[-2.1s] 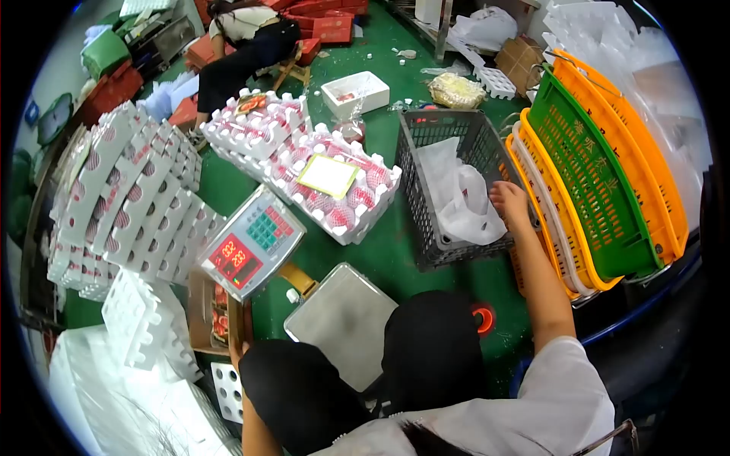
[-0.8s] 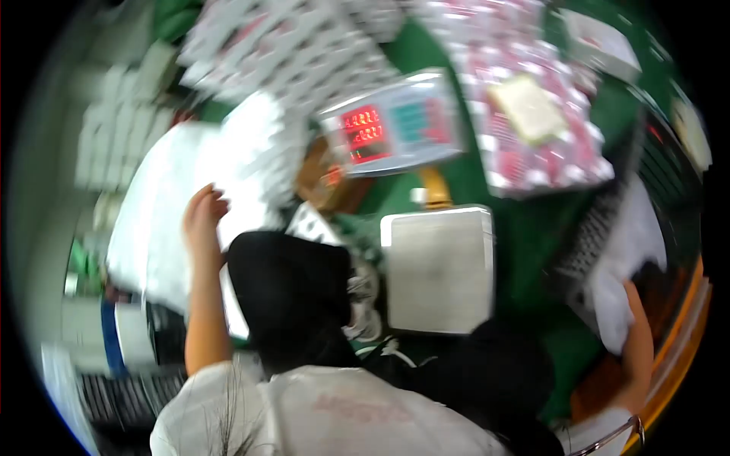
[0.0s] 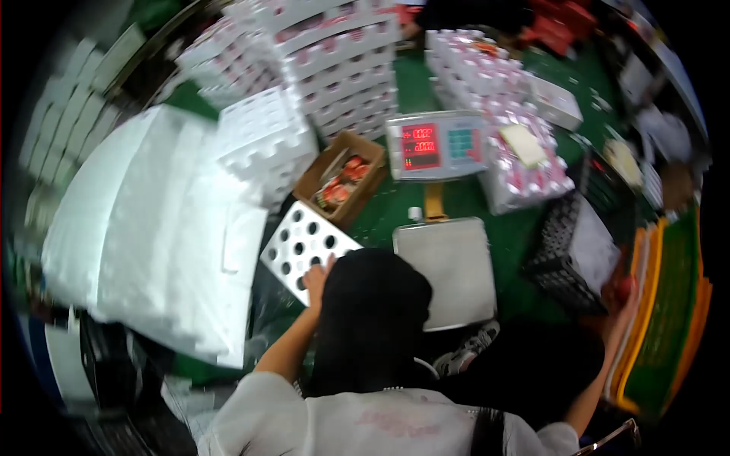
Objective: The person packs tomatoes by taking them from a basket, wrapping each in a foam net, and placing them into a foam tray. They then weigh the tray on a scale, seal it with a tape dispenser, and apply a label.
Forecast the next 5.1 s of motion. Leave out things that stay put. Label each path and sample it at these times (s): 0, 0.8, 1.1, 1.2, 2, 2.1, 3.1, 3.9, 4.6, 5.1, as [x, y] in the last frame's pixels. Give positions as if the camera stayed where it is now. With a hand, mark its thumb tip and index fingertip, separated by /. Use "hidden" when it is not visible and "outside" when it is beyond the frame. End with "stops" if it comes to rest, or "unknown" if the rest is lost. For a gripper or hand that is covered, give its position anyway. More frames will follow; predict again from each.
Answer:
white foam tray with holes: [306, 251] [472, 241] [442, 276] [437, 274] [459, 267] stops
translucent white plastic bag: [593, 245] [593, 245] [593, 245] [593, 245] [586, 245] [600, 236] [580, 246] [593, 228] [634, 238] [662, 363]
black plastic crate: [582, 234] [582, 234] [582, 234] [582, 234] [582, 234] [582, 234] [582, 234] [582, 234] [586, 244] [597, 216]
red tomato: [623, 287] [597, 225] [600, 219] [609, 238] hidden hidden hidden hidden hidden hidden
white foam net sleeve: hidden hidden hidden hidden hidden [605, 242] [515, 322] hidden hidden [538, 240]
left hand: [332, 274]/[326, 256] [466, 243]/[483, 238] [411, 261]/[427, 258] [404, 258]/[414, 254] [578, 273]/[578, 266] [587, 269]/[590, 258] [516, 315]/[513, 315] [590, 261]/[600, 238] [565, 287]/[579, 271] [564, 249]/[577, 244]
right hand: [635, 287]/[630, 280] [606, 215]/[589, 209] [604, 210]/[597, 210] [610, 225]/[603, 230] [591, 256]/[593, 257] [607, 241]/[606, 244] [591, 208]/[590, 208] [592, 235]/[585, 235] [661, 229]/[652, 219] unknown

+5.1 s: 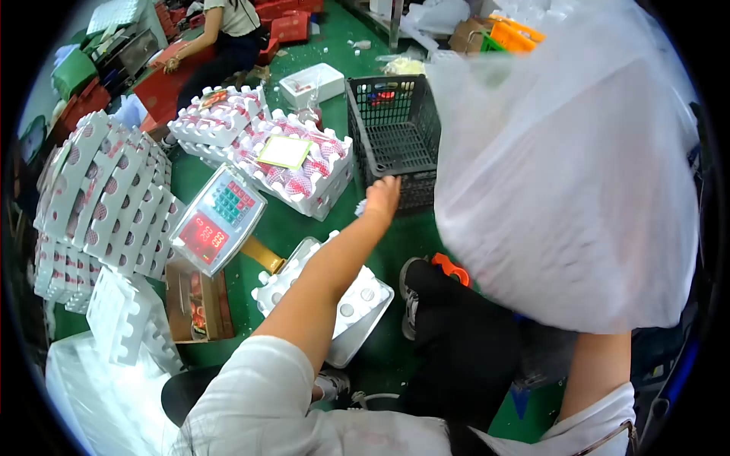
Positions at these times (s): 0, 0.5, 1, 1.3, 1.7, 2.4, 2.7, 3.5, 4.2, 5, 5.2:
translucent white plastic bag: [565, 188] [435, 240] [426, 233] [427, 223] [425, 244] [388, 302] stops
red tomato: hidden hidden hidden hidden hidden [418, 239] [370, 271] [279, 314] [298, 274] [298, 301] [315, 291]
white foam net sleeve: [362, 209] hidden hidden hidden hidden [355, 269] [340, 239] [239, 289] [278, 282] [280, 294] [299, 285]
left hand: [390, 192]/[398, 177] [353, 240]/[362, 220] [369, 266]/[366, 267] [416, 292]/[415, 294] [394, 240]/[395, 228] [330, 247]/[351, 236] [296, 237]/[311, 215] [248, 338]/[229, 315] [266, 311]/[269, 308] [296, 320]/[268, 318] [309, 311]/[280, 302]
right hand: [625, 188]/[604, 180] [474, 184]/[457, 186] [504, 241]/[499, 242] [461, 229]/[461, 216] [431, 288]/[430, 289] [405, 249]/[413, 230] [384, 314]/[344, 266] [282, 376]/[250, 313] [283, 322]/[288, 273] [274, 298]/[277, 278] [294, 279]/[298, 279]

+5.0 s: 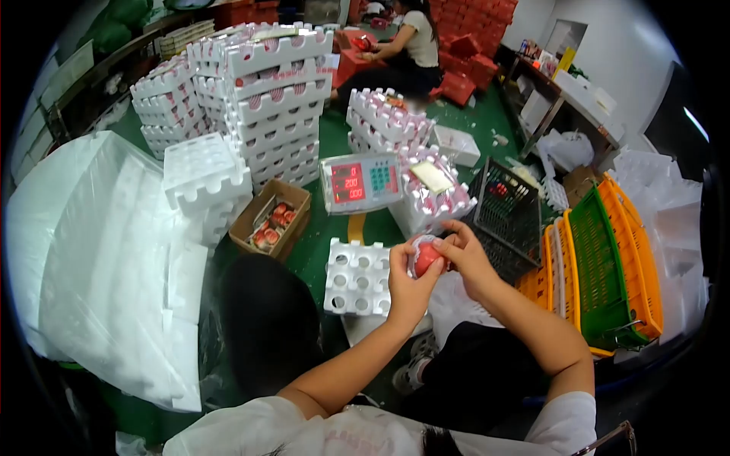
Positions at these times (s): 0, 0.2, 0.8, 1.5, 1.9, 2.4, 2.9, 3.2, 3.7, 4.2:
white foam tray with holes: [363, 278] [363, 278] [363, 278] [363, 278] [363, 278] [371, 288] [378, 288] [400, 279] stops
translucent white plastic bag: [459, 306] [459, 306] [459, 306] [459, 306] [459, 306] [459, 306] [459, 306] [459, 306] [484, 299] [484, 298]
red tomato: [428, 259] [433, 264] [431, 266] [425, 259] [423, 288] [406, 262] [409, 266] stops
white foam net sleeve: [420, 247] [426, 254] [431, 255] [425, 258] [423, 287] [406, 262] [409, 266] stops
left hand: [439, 261]/[418, 251] [439, 266]/[420, 250] [440, 263]/[414, 230] [401, 247]/[413, 236] [403, 280]/[411, 282] [402, 321]/[403, 308] [418, 322]/[417, 305] [432, 281]/[438, 267] [466, 309]/[480, 295] [449, 328]/[448, 326]
right hand: [438, 239]/[438, 233] [441, 242]/[439, 246] [445, 255]/[437, 239] [428, 264]/[431, 228] [421, 284]/[420, 275] [410, 263]/[413, 247] [419, 272]/[417, 251] [516, 276]/[512, 275] [467, 316]/[474, 313] [510, 321]/[511, 322]

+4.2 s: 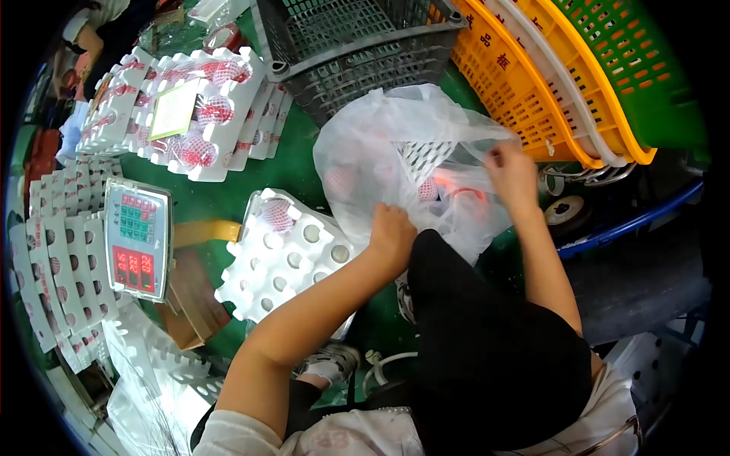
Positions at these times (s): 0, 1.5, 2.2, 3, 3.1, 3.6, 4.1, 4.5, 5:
translucent white plastic bag: [411, 169] [385, 171] [385, 171] [418, 165] [419, 165] [416, 163] [414, 162] [408, 162] [408, 162]
tomato in foam net: [428, 189] [355, 224] [296, 245] [304, 241] stops
tomato in foam net: hidden hidden hidden hidden hidden hidden [367, 206] [421, 180] [361, 247]
left hand: [401, 242]/[399, 236] [361, 237]/[333, 213] [357, 303]/[339, 282] [407, 150]/[407, 138] [391, 168]/[386, 166] [381, 188]/[393, 171] [333, 207]/[328, 200] [360, 169]/[379, 167] [327, 230]/[345, 212]
right hand: [489, 157]/[492, 154] [364, 239]/[360, 232] [310, 255]/[291, 233] [402, 154]/[399, 153] [402, 168]/[399, 159] [384, 205]/[366, 183] [385, 212]/[367, 193] [432, 207]/[413, 146] [364, 234]/[377, 224]

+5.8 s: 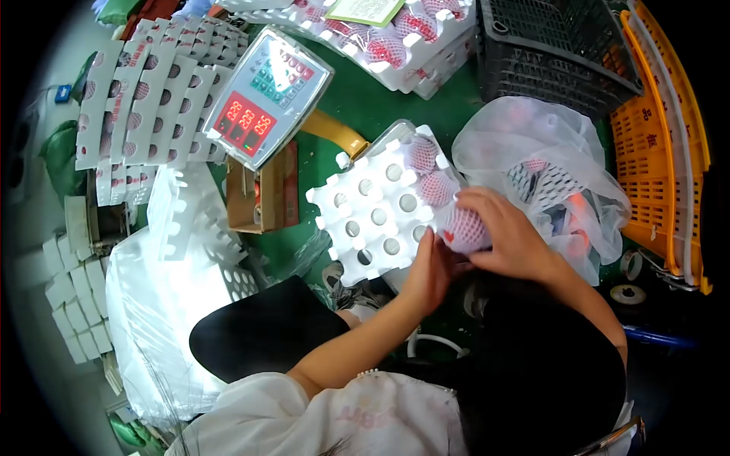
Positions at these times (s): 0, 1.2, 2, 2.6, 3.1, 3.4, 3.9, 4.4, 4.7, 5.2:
tomato in foam net: [465, 228] [451, 222] stops
tomato in foam net: hidden [543, 169] [413, 238] [427, 239] [417, 238] stops
tomato in foam net: hidden hidden hidden [487, 159] [507, 216] [424, 219] [384, 161] [391, 167] stops
left hand: [427, 225]/[460, 224] [515, 213]/[505, 168] [420, 246]/[401, 233] [448, 238]/[449, 204] [512, 260]/[482, 192] [436, 240]/[419, 213] [399, 161]/[368, 157] [395, 185]/[386, 173] [405, 192]/[385, 169] [423, 212]/[392, 167]
right hand: [472, 255]/[461, 208] [550, 181]/[552, 158] [524, 190]/[524, 177] [488, 168]/[487, 153] [520, 217]/[507, 197] [472, 238]/[460, 225] [537, 173]/[532, 167] [491, 134]/[488, 114] [464, 133]/[468, 118] [516, 177]/[534, 151]

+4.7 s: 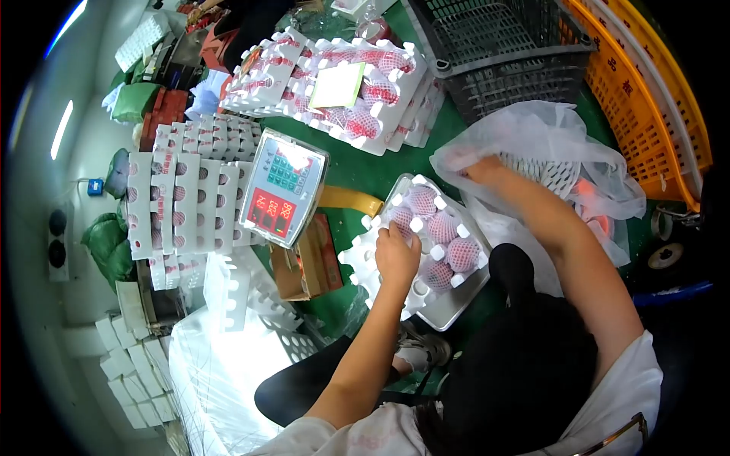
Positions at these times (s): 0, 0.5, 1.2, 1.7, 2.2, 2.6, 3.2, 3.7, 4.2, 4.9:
tomato in foam net: hidden [512, 178] [416, 248] stops
tomato in foam net: hidden hidden hidden hidden [516, 191] [423, 249] [376, 241] stops
tomato in foam net: hidden hidden hidden hidden hidden hidden hidden [525, 162] [466, 282] [477, 266]
left hand: [416, 238]/[395, 223] [422, 253]/[387, 223] [426, 259]/[403, 241] [425, 261]/[412, 239] [515, 195]/[508, 180] [405, 245]/[423, 231] [382, 236]/[374, 235] [406, 244]/[389, 221] [459, 275]/[456, 261] [455, 233]/[484, 232]
right hand: [456, 168]/[457, 152] [503, 194]/[514, 163] [519, 185]/[516, 170] [504, 136]/[501, 121] [533, 178]/[528, 175] [594, 148]/[616, 128] [553, 210]/[558, 213] [519, 160]/[528, 139] [471, 267]/[470, 263] [486, 237]/[488, 217]

